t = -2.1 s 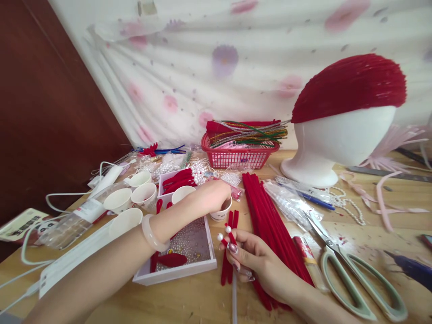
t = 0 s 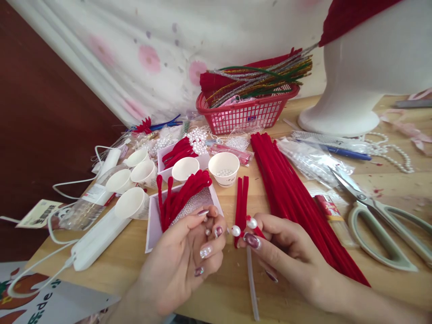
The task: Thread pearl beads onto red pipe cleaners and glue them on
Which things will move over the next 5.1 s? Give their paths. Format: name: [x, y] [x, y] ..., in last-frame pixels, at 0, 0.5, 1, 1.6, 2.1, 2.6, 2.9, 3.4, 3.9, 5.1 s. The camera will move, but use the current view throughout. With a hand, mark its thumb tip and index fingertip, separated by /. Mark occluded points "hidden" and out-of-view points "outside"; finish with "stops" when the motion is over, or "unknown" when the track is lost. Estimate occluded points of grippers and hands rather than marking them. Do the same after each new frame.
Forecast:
red pipe cleaner with pearl: [241, 234] [243, 235] [245, 234] [247, 232] [251, 233] [243, 236] [243, 237] [243, 236] hidden hidden
red pipe cleaner with pearl: [259, 232] [260, 232] [260, 230] [262, 229] [268, 232] [264, 236] [263, 239] [263, 239] [261, 238] [258, 237]
small pearl bead: hidden hidden hidden [208, 206] [211, 209] [227, 226] hidden hidden hidden hidden
left hand: [216, 214]/[216, 220] [243, 230]/[245, 228] [197, 209]/[202, 192] [207, 204]/[212, 190] [213, 191]/[221, 204] [235, 200]/[240, 218] [238, 204]/[238, 218] [239, 219]/[236, 216] [235, 226]/[236, 216] [249, 248]/[247, 243]
right hand: [246, 235]/[251, 256] [248, 239]/[256, 257] [247, 235]/[251, 255] [249, 232]/[251, 253] [253, 235]/[256, 256] [242, 245]/[257, 261] [241, 247]/[266, 265] [246, 242]/[264, 265] [247, 240]/[260, 262] [245, 244]/[253, 265]

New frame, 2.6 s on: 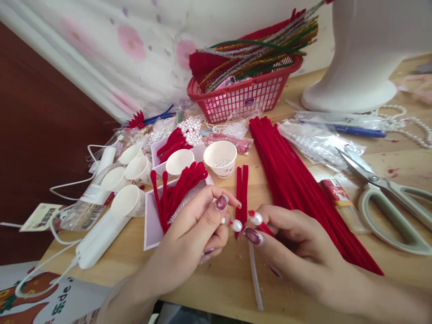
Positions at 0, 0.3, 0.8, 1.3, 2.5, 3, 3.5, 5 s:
red pipe cleaner with pearl: [242, 229] [241, 231] [242, 230] hidden hidden [237, 243] [238, 243] [239, 235]
left hand: [231, 192]/[238, 211] [233, 197]/[235, 211] [237, 212]/[234, 209] [233, 219]/[233, 209] [247, 243]/[245, 238] [257, 266]/[243, 232] [236, 250]/[235, 239] [225, 200]/[226, 223]
right hand: [240, 239]/[258, 255] [240, 241]/[268, 259] [245, 236]/[266, 259] [246, 234]/[261, 257] [243, 239]/[253, 260] [245, 242]/[253, 263] [244, 246]/[252, 263] [239, 246]/[262, 266]

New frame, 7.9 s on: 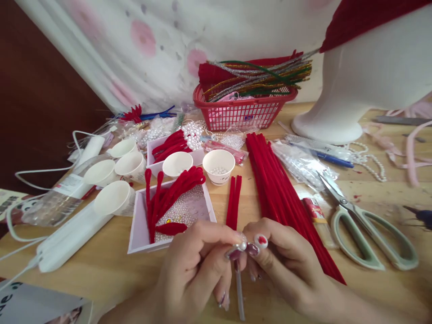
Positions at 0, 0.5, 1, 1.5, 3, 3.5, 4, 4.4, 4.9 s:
red pipe cleaner with pearl: [244, 247] [248, 250] [254, 268] hidden hidden hidden [234, 245] [239, 246] [247, 247]
red pipe cleaner with pearl: [261, 242] [260, 244] [264, 262] [263, 252] [258, 249] [259, 249] [251, 234] [254, 234] [260, 235]
small pearl bead: [238, 247] [238, 247] [244, 263] [242, 264] [239, 272] [238, 268] [225, 242] [230, 242] [236, 243]
left hand: [225, 249]/[243, 242] [229, 249]/[241, 239] [236, 258]/[242, 267] [245, 262]/[252, 269] [237, 268]/[240, 269] [234, 268]/[233, 266] [228, 240]/[228, 248] [229, 234]/[232, 243] [230, 237]/[233, 243]
right hand: [246, 245]/[243, 268] [243, 256]/[237, 261] [245, 270]/[259, 291] [243, 269]/[264, 282] [241, 266]/[261, 279] [245, 271]/[252, 270] [243, 249]/[239, 265] [242, 248]/[242, 265] [246, 247]/[236, 249]

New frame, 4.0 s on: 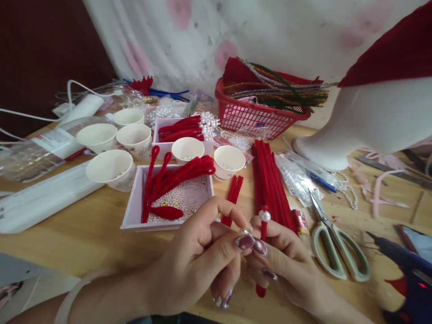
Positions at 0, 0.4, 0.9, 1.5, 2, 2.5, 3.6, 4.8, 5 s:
red pipe cleaner with pearl: [248, 237] [255, 239] [265, 242] [254, 241] [259, 247] [259, 244] [252, 250] hidden hidden
red pipe cleaner with pearl: [264, 230] [265, 230] [276, 232] [271, 234] [261, 237] [281, 243] [278, 246] [265, 230] [263, 232]
small pearl bead: [244, 232] [247, 234] [252, 235] [243, 239] [238, 242] [245, 243] [243, 252] [253, 249] [253, 253]
left hand: [252, 231]/[243, 239] [251, 225]/[248, 235] [251, 229]/[245, 235] [240, 238]/[242, 240] [234, 239]/[236, 243] [236, 245]/[246, 239] [239, 257]/[242, 257] [250, 252]/[251, 252] [248, 254]/[254, 255]
right hand: [254, 242]/[247, 256] [253, 242]/[248, 257] [261, 241]/[245, 241] [249, 239]/[240, 244] [257, 258]/[252, 249] [258, 243]/[255, 265] [248, 256]/[246, 275] [250, 247]/[248, 249] [246, 248]/[247, 254]

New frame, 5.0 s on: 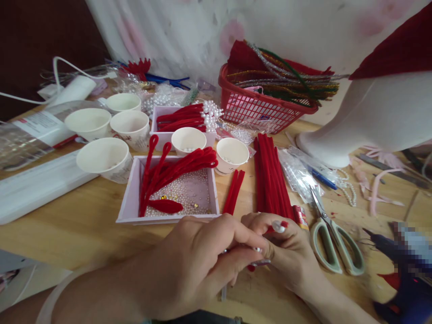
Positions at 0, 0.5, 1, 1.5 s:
red pipe cleaner with pearl: hidden hidden [296, 185] [276, 227]
red pipe cleaner with pearl: [273, 229] [273, 228] [310, 196] [301, 253]
small pearl bead: [258, 250] [249, 248] [213, 220] hidden
left hand: [252, 251]/[258, 252] [241, 248]/[250, 251] [227, 215]/[210, 221] [267, 210]/[241, 235]
right hand: [251, 245]/[251, 251] [250, 246]/[248, 254] [257, 187]/[247, 192] [287, 159]/[285, 154]

